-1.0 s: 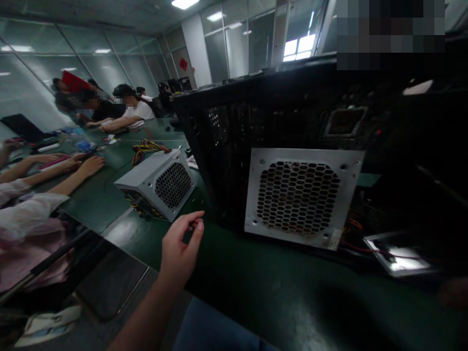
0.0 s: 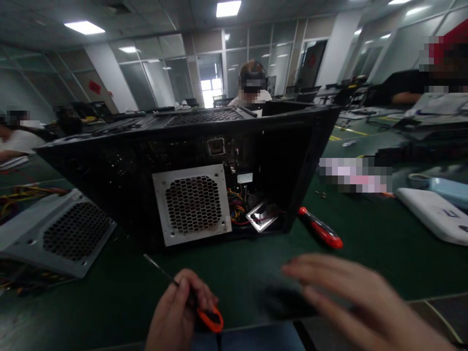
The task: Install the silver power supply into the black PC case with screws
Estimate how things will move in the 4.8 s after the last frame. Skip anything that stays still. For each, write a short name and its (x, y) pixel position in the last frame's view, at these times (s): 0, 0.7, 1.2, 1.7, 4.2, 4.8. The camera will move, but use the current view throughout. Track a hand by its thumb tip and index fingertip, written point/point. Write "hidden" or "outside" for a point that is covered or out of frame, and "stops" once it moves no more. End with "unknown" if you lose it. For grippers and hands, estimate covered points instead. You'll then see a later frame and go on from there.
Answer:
orange and black screwdriver: (192, 300) (184, 281) (186, 298) (200, 347) (240, 252) (187, 265)
left hand: (190, 272)/(199, 290) (188, 273)/(195, 269) (195, 283)/(208, 275) (214, 309)/(221, 283) (156, 297)/(151, 283) (160, 263)/(160, 257)
right hand: (307, 292)/(285, 270) (277, 185)/(279, 181) unknown

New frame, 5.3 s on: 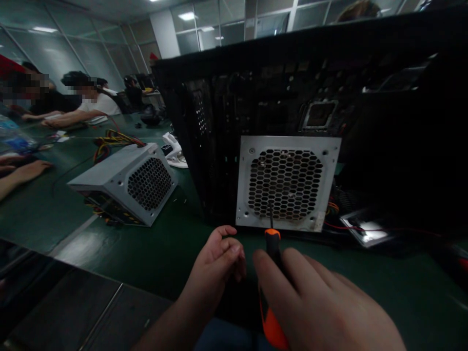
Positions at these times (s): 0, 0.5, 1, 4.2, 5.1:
left hand: (244, 242)/(232, 232) (243, 246)/(233, 231) (238, 238)/(234, 233) (241, 243)/(239, 247) (240, 243)/(240, 248)

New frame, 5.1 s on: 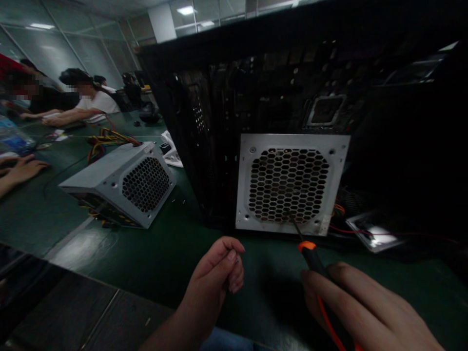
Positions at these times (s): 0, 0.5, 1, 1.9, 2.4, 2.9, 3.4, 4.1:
orange and black screwdriver: hidden (304, 268) (311, 266) (314, 265) (310, 264) stops
small silver screws: (236, 254) (237, 255) (238, 256) (237, 256) (238, 255) (238, 254) (235, 249) (251, 227)
left hand: (240, 249)/(239, 254) (241, 250)/(240, 253) (241, 250)/(241, 254) (244, 249)/(241, 253) (243, 247)/(240, 252) (242, 248)/(240, 252) (237, 247)/(240, 239) (243, 224)/(245, 224)

